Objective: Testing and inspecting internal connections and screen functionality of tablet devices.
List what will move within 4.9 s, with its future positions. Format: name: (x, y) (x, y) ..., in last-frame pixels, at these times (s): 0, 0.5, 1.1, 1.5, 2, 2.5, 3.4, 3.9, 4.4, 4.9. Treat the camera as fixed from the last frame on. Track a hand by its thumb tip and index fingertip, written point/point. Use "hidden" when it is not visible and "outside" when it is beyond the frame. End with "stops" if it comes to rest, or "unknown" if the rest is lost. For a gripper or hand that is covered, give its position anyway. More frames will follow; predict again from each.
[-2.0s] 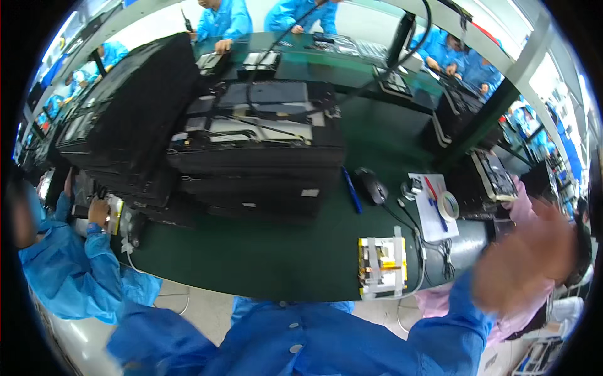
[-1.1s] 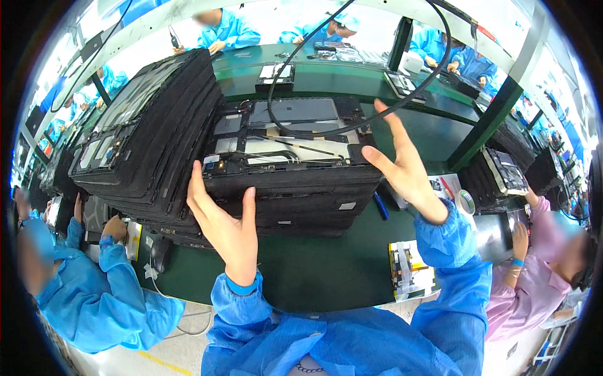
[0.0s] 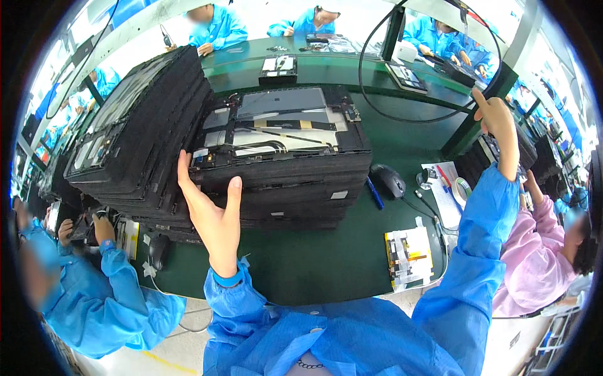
tablet screen assembly with flex cables: (281, 127) (277, 123) (307, 193) (318, 281) (313, 271) (311, 275) (309, 276) (306, 276) (339, 315) (318, 275)
looped black cable: (429, 120) (404, 128) stops
clear protective film: hidden hidden hidden hidden hidden hidden hidden hidden (339, 313) (319, 274)
left hand: (237, 177)/(183, 153) (243, 166)/(179, 136) (281, 277)/(145, 241) (278, 331)/(218, 301) (276, 306)/(243, 272) (255, 269)/(244, 249) (246, 270)/(246, 255) (251, 252)/(252, 247) (285, 361)/(299, 367) (258, 291)/(272, 278)
right hand: (473, 89)/(481, 117) (352, 119)/(357, 110) (419, 205)/(417, 166) (380, 300)/(393, 265) (362, 274)/(369, 249) (333, 285)/(321, 262) (370, 275)/(365, 271) (383, 306)/(358, 302) (420, 255)/(400, 258) (386, 267)/(389, 249)

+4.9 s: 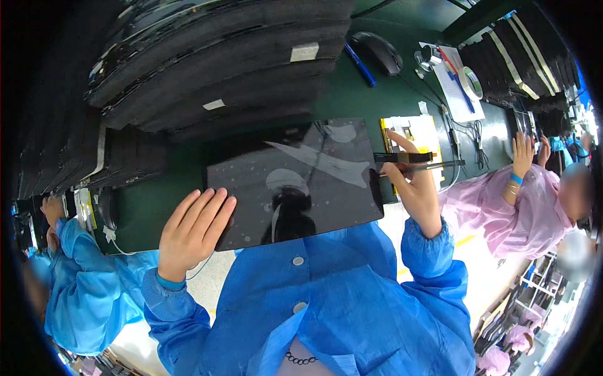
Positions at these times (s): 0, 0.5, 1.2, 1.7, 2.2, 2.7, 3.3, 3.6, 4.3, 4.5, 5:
tablet screen assembly with flex cables: (294, 183) (301, 179) (292, 189) (298, 188) (321, 175) (321, 152) (298, 162) (316, 159) (318, 167) stops
clear protective film: (294, 183) (301, 179) (292, 189) (298, 188) (321, 175) (321, 152) (298, 162) (316, 159) (318, 167) stops
left hand: (218, 220)/(231, 200) (278, 235)/(296, 182) (212, 151)/(218, 129) (124, 214)/(131, 182) (281, 59)/(285, 26) (407, 162)/(409, 148) (385, 170)/(381, 162) (384, 143)/(375, 145) (370, 154)/(364, 155) stops
right hand: (386, 167)/(388, 143) (395, 177)/(406, 146) (425, 147)/(427, 134) (431, 146)/(435, 131) (419, 177)/(422, 161) (412, 173)/(417, 162) (401, 166)/(402, 158) (398, 163)/(403, 149) (398, 168)/(402, 157) stops

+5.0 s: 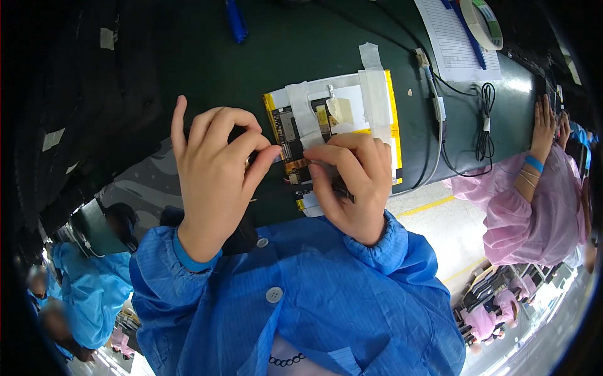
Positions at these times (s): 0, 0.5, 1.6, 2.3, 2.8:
left hand: (267, 148)/(253, 153) (268, 146)/(253, 152) (309, 216)/(306, 212) (280, 172)/(273, 168) (277, 169)/(270, 169)
right hand: (316, 167)/(316, 154) (314, 167)/(314, 154) (336, 204)/(336, 197) (315, 182)/(324, 156) (321, 177)/(317, 162)

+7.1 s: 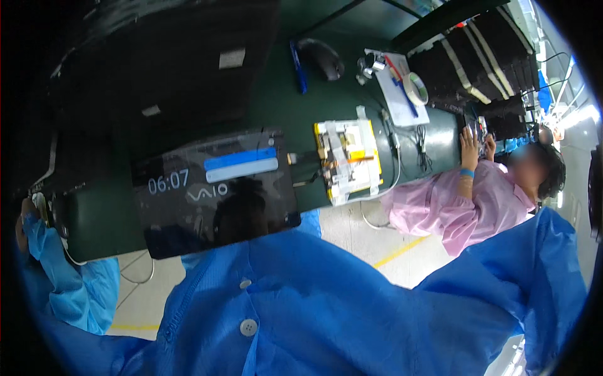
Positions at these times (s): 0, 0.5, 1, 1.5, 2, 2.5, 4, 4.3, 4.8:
tablet screen assembly with flex cables: (219, 193) (219, 193) (219, 193) (219, 193) (206, 190) (208, 190) (219, 194) stops
clear protective film: (219, 193) (219, 193) (219, 193) (219, 193) (205, 190) (205, 189) (223, 224) (222, 234) (215, 251)
left hand: outside/(166, 345) (179, 340)/(175, 290) (180, 311)/(181, 270) (141, 214)/(137, 177) (183, 231)/(135, 191) (142, 157)/(144, 155) (120, 222)/(91, 178) (122, 217)/(97, 180) (109, 219)/(113, 207)

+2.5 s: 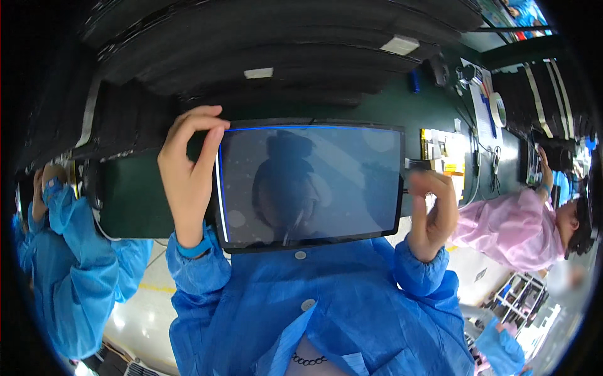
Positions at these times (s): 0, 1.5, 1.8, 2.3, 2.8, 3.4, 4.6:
tablet screen assembly with flex cables: (309, 186) (310, 188) (308, 188) (302, 185) (299, 194) (299, 194) (317, 183)
clear protective film: (309, 186) (327, 230) (326, 241) (314, 257) (297, 253) (297, 257) (314, 218)
left hand: (219, 132)/(221, 130) (185, 215)/(140, 152) (187, 207)/(148, 154) (164, 205)/(170, 190) (179, 213)/(175, 206) (170, 211)/(180, 212) (371, 189)/(382, 141)
right hand: (414, 195)/(415, 173) (375, 267)/(379, 251) (362, 305)/(355, 291) (346, 327)/(331, 317) (346, 322)/(330, 312) (347, 319)/(331, 312) (337, 284)/(326, 268)

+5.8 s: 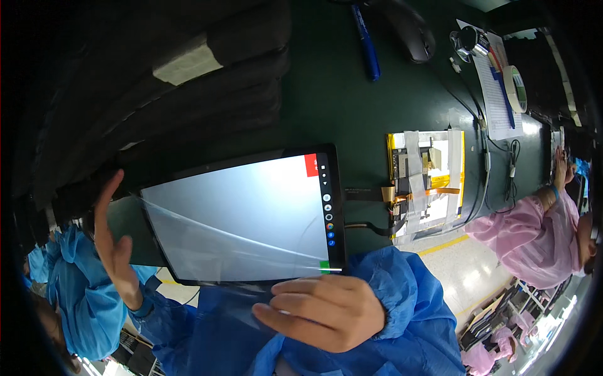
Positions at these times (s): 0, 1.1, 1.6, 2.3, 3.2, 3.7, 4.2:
tablet screen assembly with flex cables: (247, 221) (243, 210) (230, 224) (241, 218) (252, 215) stops
clear protective film: (240, 263) (353, 237) (354, 245) (339, 236) (220, 260) (197, 272) (250, 227)
left hand: (121, 235)/(125, 187) (163, 226)/(142, 187) (156, 269)/(121, 209) (161, 246)/(125, 206) (172, 280)/(154, 271) (151, 261)/(121, 219) (217, 280)/(218, 222)
right hand: (276, 320)/(262, 307) (393, 201)/(370, 184) (394, 218)/(382, 191) (393, 201)/(382, 205) (291, 297)/(284, 288) (308, 332)/(291, 320) (381, 245)/(367, 245)

